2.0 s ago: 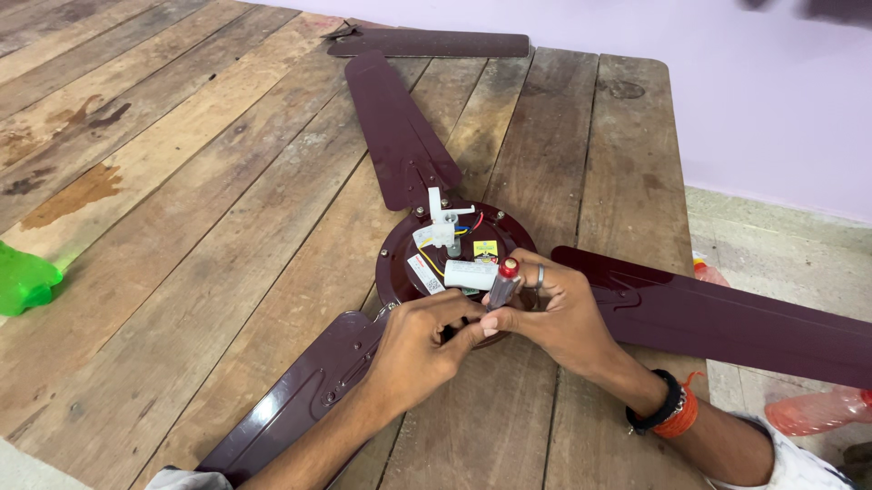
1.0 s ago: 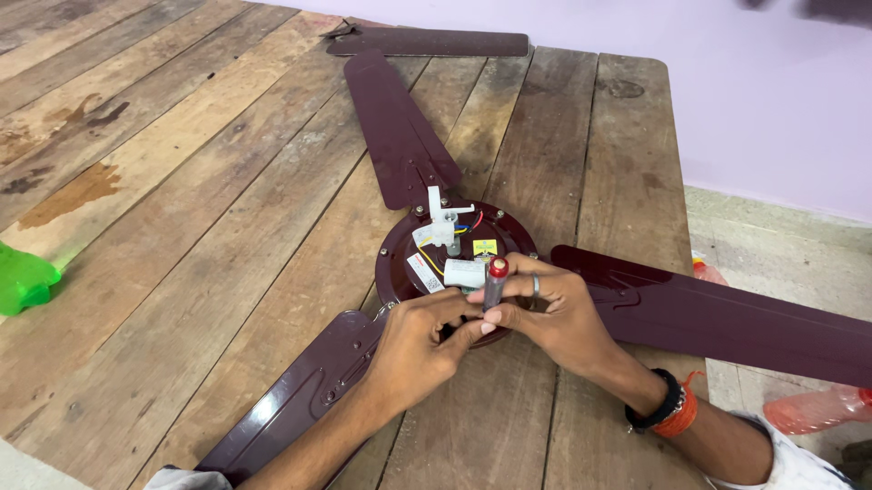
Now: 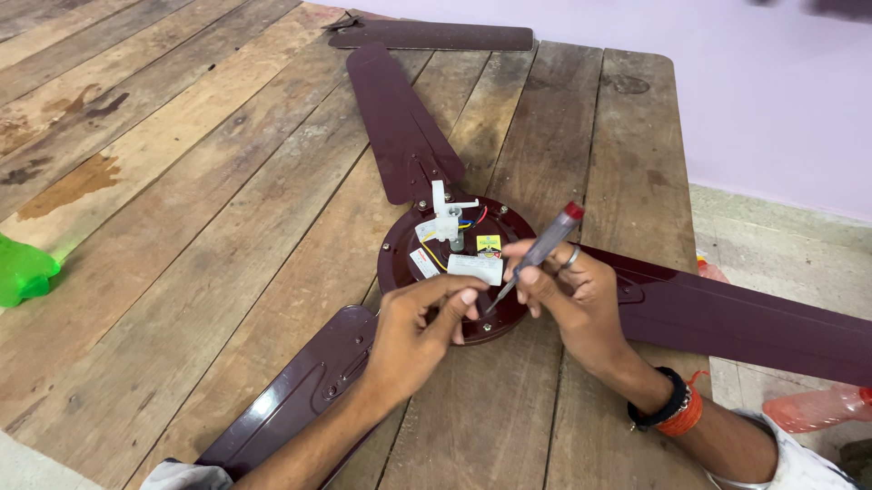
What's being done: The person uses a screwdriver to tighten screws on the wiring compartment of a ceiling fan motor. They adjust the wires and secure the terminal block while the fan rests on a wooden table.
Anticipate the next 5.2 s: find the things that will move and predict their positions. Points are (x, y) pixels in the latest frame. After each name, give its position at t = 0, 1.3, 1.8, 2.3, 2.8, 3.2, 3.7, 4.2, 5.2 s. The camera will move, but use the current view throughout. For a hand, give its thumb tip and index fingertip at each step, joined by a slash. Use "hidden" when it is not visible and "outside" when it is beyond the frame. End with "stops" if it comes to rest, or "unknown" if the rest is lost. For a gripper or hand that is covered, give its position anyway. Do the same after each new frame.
red-capped tester screwdriver: (540, 249) (509, 276) (508, 282) (508, 286) (503, 261) (502, 268) (505, 271) (505, 276) (504, 280)
left hand: (473, 296)/(486, 285) (484, 311)/(486, 300) (483, 313)/(486, 303) (482, 319)/(487, 265) (485, 322)/(486, 274) (489, 317)/(488, 297) (487, 315)/(486, 306) stops
right hand: (528, 271)/(511, 256) (499, 299)/(487, 276) (498, 305)/(488, 289) (495, 311)/(489, 299) (482, 317)/(517, 318) (491, 305)/(485, 282) (493, 305)/(495, 289) (491, 309)/(496, 290) (493, 310)/(495, 297)

